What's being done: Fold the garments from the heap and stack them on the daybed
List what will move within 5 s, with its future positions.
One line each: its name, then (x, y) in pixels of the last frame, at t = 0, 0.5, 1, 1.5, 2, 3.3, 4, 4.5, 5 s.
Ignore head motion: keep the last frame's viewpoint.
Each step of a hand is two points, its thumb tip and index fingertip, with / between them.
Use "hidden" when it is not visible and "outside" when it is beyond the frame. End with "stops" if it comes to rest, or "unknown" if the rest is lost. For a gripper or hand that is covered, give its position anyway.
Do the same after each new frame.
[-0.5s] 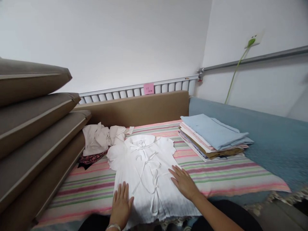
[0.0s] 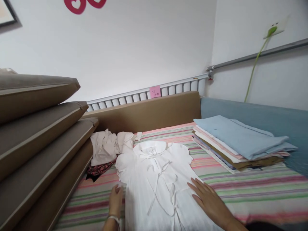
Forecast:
white blouse with front ties: (160, 187) (154, 175) (150, 170) (152, 169) (152, 169) (151, 170) (153, 169) (155, 170) (154, 172)
left hand: (122, 186)/(121, 185) (118, 171)/(114, 168) (125, 166)/(126, 163) (126, 165)/(126, 163) (128, 165)/(129, 162) (136, 147)/(134, 148) (142, 149)/(142, 147) (141, 146)/(139, 146) (127, 154)/(126, 153)
right hand: (192, 195)/(186, 184) (184, 170)/(181, 165) (151, 148)/(147, 145) (158, 145)/(156, 144) (159, 141)/(158, 142) (152, 147)/(151, 148) (153, 146)/(153, 148) (159, 144)/(160, 145) (152, 146)/(150, 146)

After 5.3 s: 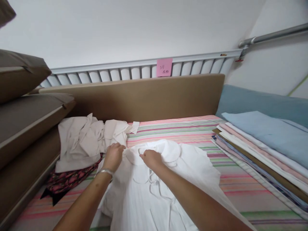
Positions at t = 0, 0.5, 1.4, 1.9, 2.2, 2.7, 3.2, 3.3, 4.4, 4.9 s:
white blouse with front ties: (156, 192) (156, 191) (166, 193) (164, 196) (172, 211) outside (150, 99) (148, 76) outside outside
left hand: (119, 152)/(122, 149) (138, 147)/(138, 149) (121, 156)/(119, 150) (124, 158)/(122, 156) (115, 154)/(114, 156) (97, 134)/(95, 134) outside/(15, 10) unknown
right hand: (141, 154)/(144, 158) (146, 161)/(143, 163) (185, 146)/(182, 140) (179, 145)/(178, 144) (195, 137)/(193, 137) (225, 113)/(221, 114) outside outside outside outside/(202, 224)

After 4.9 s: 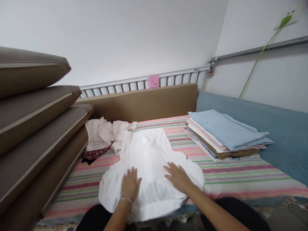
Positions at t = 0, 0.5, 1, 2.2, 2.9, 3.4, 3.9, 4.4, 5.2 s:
white blouse with front ties: (150, 171) (148, 167) (147, 160) (147, 157) (149, 164) (148, 165) (148, 171) (138, 164) (139, 171)
left hand: (139, 179)/(137, 170) (127, 158)/(124, 154) (136, 146)/(136, 141) (127, 136)/(127, 137) (140, 143)/(139, 138) (157, 178)/(158, 166) stops
right hand: (167, 174)/(165, 166) (166, 158)/(166, 154) (154, 147)/(154, 142) unknown

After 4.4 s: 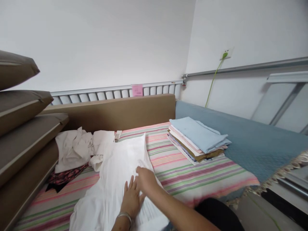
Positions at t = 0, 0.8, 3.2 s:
white blouse with front ties: (123, 180) (124, 189) (132, 171)
right hand: (138, 176)/(137, 174) (142, 191)/(143, 191) unknown

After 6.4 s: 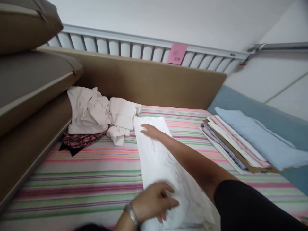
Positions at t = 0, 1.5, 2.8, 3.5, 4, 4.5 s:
white blouse with front ties: (164, 172) (168, 183) (197, 215) (203, 201) (161, 159) (160, 159)
left hand: (177, 203)/(174, 192) outside/(149, 230) outside unknown
right hand: (142, 132)/(141, 126) (196, 201)/(181, 194) outside (248, 191)/(233, 188) (174, 139)/(172, 145) (179, 143)/(180, 150)

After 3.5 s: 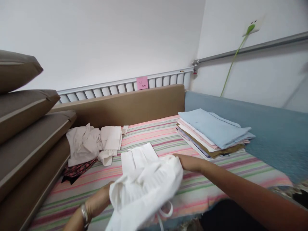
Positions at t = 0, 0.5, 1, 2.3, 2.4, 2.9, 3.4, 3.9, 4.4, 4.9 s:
white blouse with front ties: (144, 183) (141, 168) (140, 168) (146, 181) (146, 180) (145, 181) (145, 180) (147, 183) (147, 183) (146, 179)
right hand: (169, 168)/(165, 170) (151, 149)/(152, 154) (154, 151)/(156, 156) (157, 197)/(154, 181) (158, 198)/(154, 181) (160, 197)/(156, 181) (171, 209)/(165, 189) (182, 217)/(176, 204) (173, 211)/(176, 217) (173, 189)/(175, 191)

